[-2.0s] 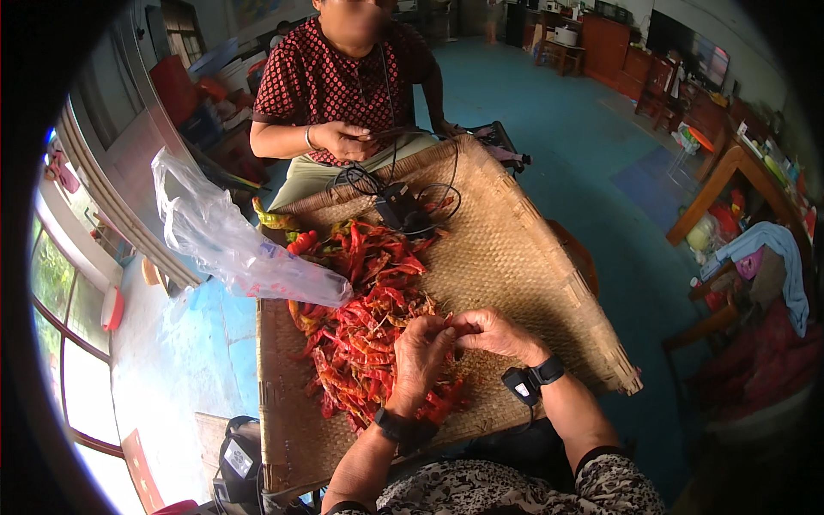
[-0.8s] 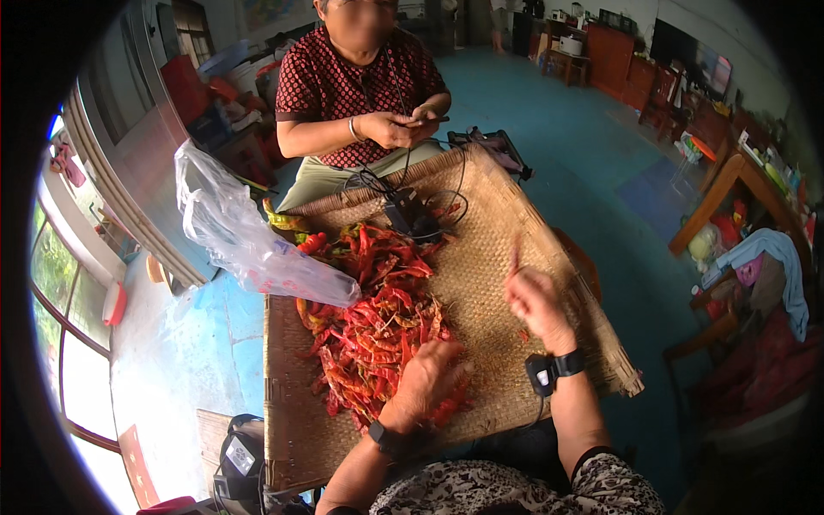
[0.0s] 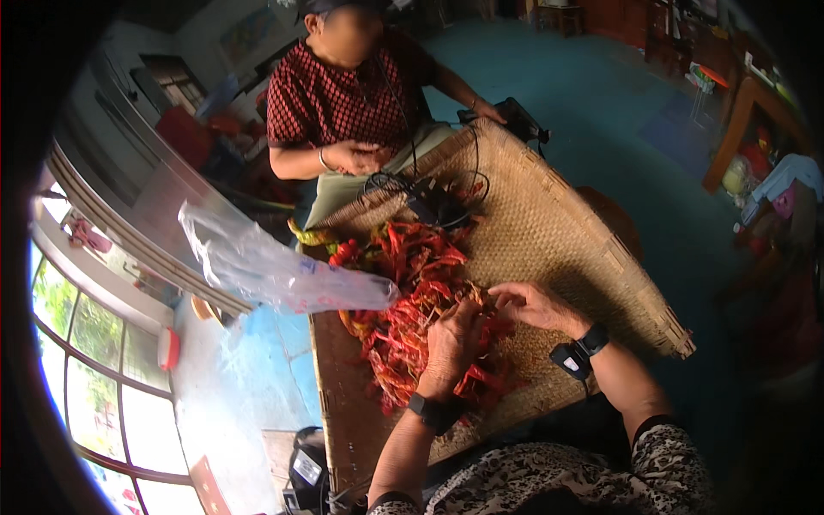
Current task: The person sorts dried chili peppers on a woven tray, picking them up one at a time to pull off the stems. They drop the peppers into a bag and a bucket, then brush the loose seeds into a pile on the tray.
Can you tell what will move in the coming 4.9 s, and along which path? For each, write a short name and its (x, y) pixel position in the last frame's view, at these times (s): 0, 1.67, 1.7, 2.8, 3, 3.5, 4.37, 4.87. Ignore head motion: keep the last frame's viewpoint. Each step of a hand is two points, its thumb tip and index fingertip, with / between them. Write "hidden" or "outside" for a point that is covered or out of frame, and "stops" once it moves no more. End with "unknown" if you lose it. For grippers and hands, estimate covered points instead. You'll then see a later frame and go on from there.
shriveled brownish chili pepper: (479, 297) (465, 290) (465, 290) (479, 290) (463, 300) (593, 177) (520, 254) (520, 254)
dried red chili pepper: hidden hidden hidden hidden hidden hidden (486, 304) (611, 172)
left hand: (480, 313)/(475, 307) (457, 299)/(457, 288) (456, 300)/(456, 289) (478, 310)/(478, 300) (459, 316)/(461, 306) (457, 316)/(458, 308) (476, 324)/(473, 312) (471, 323)/(467, 297)
right hand: (498, 308)/(491, 295) (468, 316)/(459, 298) (469, 316)/(460, 300) (485, 314)/(480, 297) (471, 321)/(475, 307) (592, 186)/(586, 193) (484, 317)/(488, 312) (622, 170)/(622, 168)

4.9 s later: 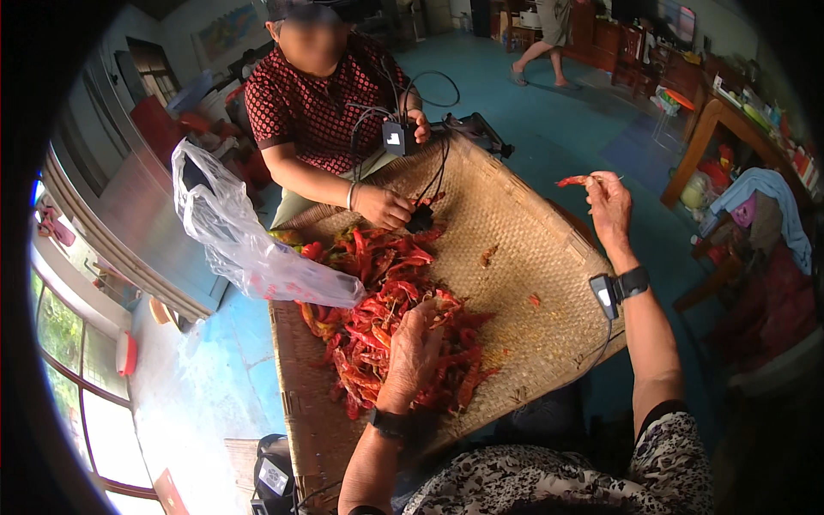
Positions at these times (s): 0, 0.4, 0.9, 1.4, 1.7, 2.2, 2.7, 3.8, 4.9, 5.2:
dried red chili pepper: hidden hidden hidden hidden hidden hidden hidden hidden (474, 281) (542, 173)
left hand: (439, 325)/(435, 299) (437, 335)/(430, 305) (444, 339)/(444, 323) (463, 402)/(469, 361) (462, 425)/(476, 388) (422, 389)/(437, 370) (425, 312)/(433, 292) (420, 334)/(424, 328) (433, 337)/(432, 322) (415, 337)/(416, 325)
right hand: (583, 179)/(584, 178) (502, 246)/(488, 242) (494, 256)/(497, 253) (512, 214)/(525, 219) (441, 311)/(419, 296) (437, 319)/(437, 317) (498, 241)/(509, 253) (533, 225)/(536, 224) (493, 285)/(497, 283) (561, 186)/(556, 181)

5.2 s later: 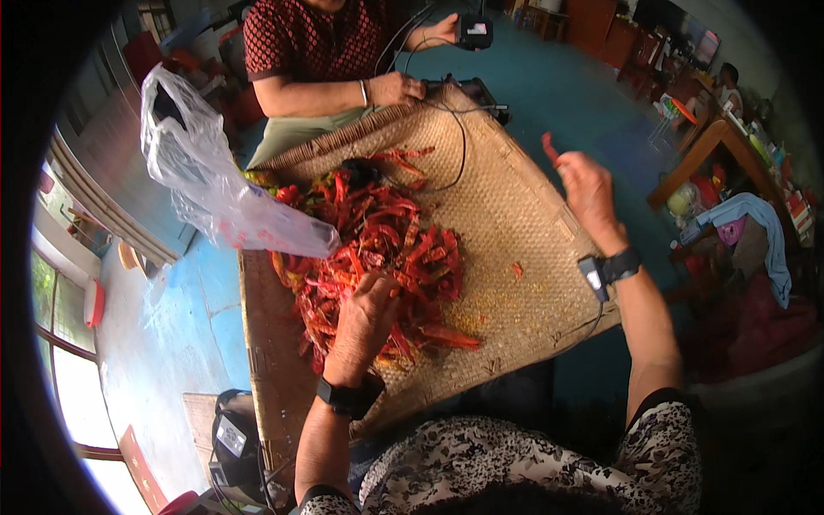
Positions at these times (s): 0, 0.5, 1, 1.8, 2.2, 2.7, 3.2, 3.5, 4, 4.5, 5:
dried red chili pepper: hidden (412, 281) (540, 189) hidden hidden hidden hidden hidden hidden hidden hidden
dried red chili pepper: hidden hidden hidden (426, 243) (543, 162) hidden hidden hidden hidden hidden hidden
orange-red dried chili pepper: hidden hidden hidden hidden hidden hidden (480, 263) (491, 247) hidden hidden hidden
long bright red chili pepper: hidden hidden hidden hidden hidden hidden (444, 211) (444, 211) (444, 211) (444, 211) (461, 204)
left hand: (393, 295)/(396, 282) (394, 284)/(398, 273) (353, 362)/(322, 315) (396, 291)/(379, 246) (372, 310)/(371, 285) (388, 340)/(389, 319) (435, 319)/(458, 306) (444, 313)/(453, 300) (433, 294)/(444, 270) (426, 303)/(443, 281) (435, 213)/(434, 212)
right hand: (566, 165)/(563, 159) (425, 304)/(416, 281) (533, 193)/(538, 199) (447, 262)/(431, 256) (544, 183)/(539, 172) (463, 317)/(464, 302) (480, 264)/(476, 254) (502, 248)/(496, 239) (552, 210)/(550, 183) (538, 203)/(545, 170) (521, 218)/(525, 198)

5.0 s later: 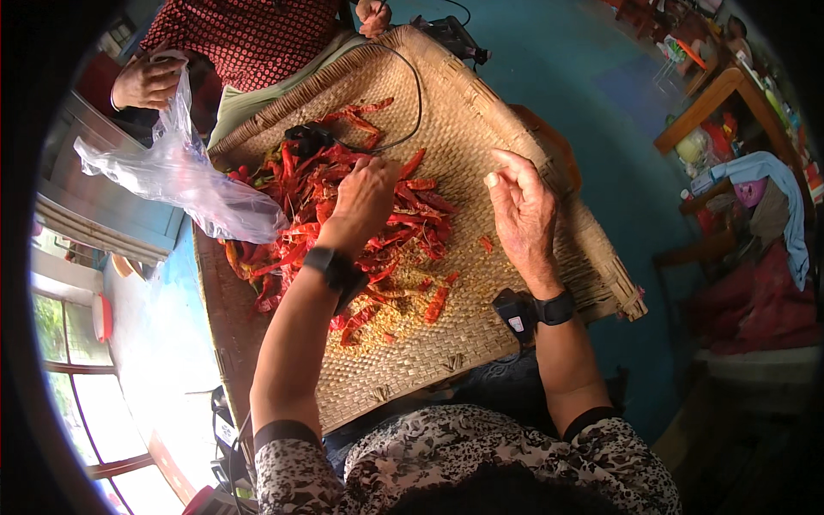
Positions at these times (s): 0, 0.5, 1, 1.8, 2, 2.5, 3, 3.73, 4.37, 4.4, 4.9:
long bright red chili pepper: (412, 164) (435, 130) (547, 137) hidden hidden hidden hidden hidden hidden hidden hidden
slender orange-red chili pepper: hidden hidden hidden (443, 208) (440, 187) hidden hidden hidden hidden hidden hidden
left hand: (391, 175)/(391, 174) (418, 158)/(414, 157) (460, 123)/(451, 96) (428, 212)/(431, 199) (408, 211)/(404, 192) (412, 223)/(419, 206) (395, 225)/(393, 216) (379, 220)/(386, 222) (396, 239)/(398, 234) (396, 239)/(398, 232) (399, 242)/(403, 245)
right hand: (489, 174)/(493, 149) (469, 184)/(470, 172) (477, 178)/(477, 166) (441, 215)/(439, 202) (468, 182)/(469, 185) (504, 142)/(508, 120) (439, 220)/(430, 205) (476, 165)/(483, 137) (543, 128)/(522, 122) (535, 132)/(514, 126) (444, 199)/(442, 208)

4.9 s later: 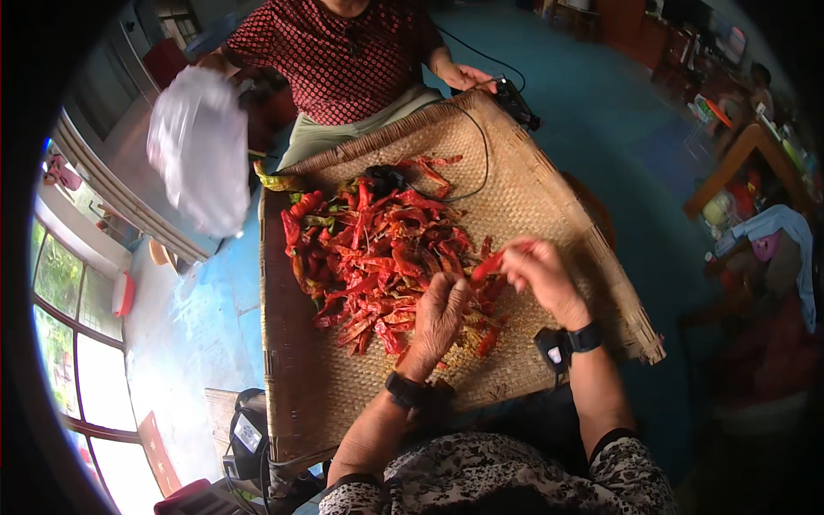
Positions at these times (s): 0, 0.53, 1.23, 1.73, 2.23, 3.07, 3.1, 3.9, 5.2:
pale mottled chili pepper: hidden hidden (452, 259) (486, 247) hidden hidden hidden hidden hidden
left hand: (463, 280)/(465, 283) (469, 269)/(475, 248) (474, 264)/(480, 257) (456, 278)/(462, 263) (470, 303)/(490, 304) (473, 288)/(478, 277) (473, 286)/(478, 275) (461, 298)/(461, 283) (461, 269)/(461, 264)
right hand: (506, 247)/(502, 255) (500, 248)/(494, 240) (477, 284)/(479, 264) (513, 240)/(506, 245) (552, 213)/(535, 211) (570, 205)/(552, 201) (553, 214)/(538, 209) (501, 285)/(506, 283) (474, 272)/(475, 270)

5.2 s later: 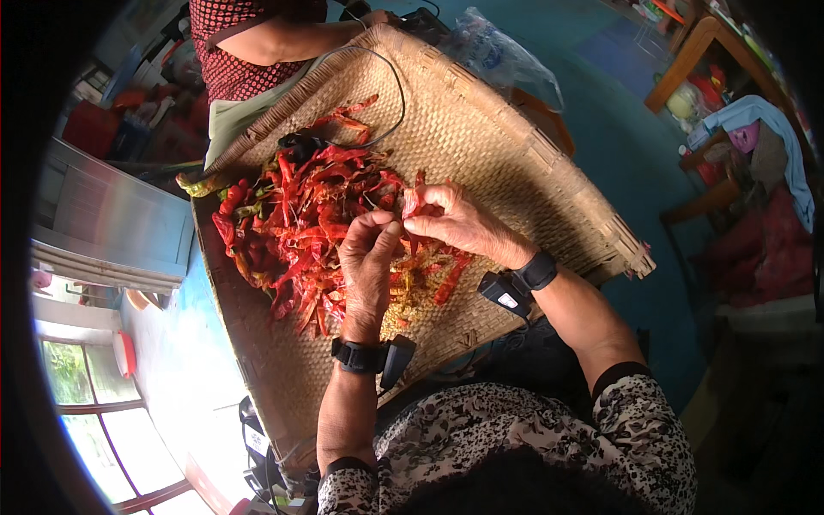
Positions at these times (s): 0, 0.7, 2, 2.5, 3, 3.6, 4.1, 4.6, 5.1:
orange dried chili pepper: (409, 203) (397, 225) (403, 215) (416, 215) (428, 203) (521, 80) hidden hidden hidden
dried red chili pepper: hidden hidden hidden hidden hidden (432, 226) (418, 236) hidden hidden
left hand: (392, 220)/(391, 213) (382, 225)/(385, 217) (411, 231)/(416, 227) (426, 241)/(421, 231) (419, 239)/(418, 234) (419, 253)/(419, 238) (405, 244)/(407, 233) (427, 192)/(440, 172) (415, 209)/(416, 206)
right hand: (405, 219)/(409, 215) (407, 239)/(403, 222) (413, 227)/(415, 215) (415, 203)/(419, 207) (429, 181)/(433, 182) (534, 98)/(512, 89) (432, 230)/(444, 230) (478, 127)/(471, 116) (433, 217)/(422, 193)

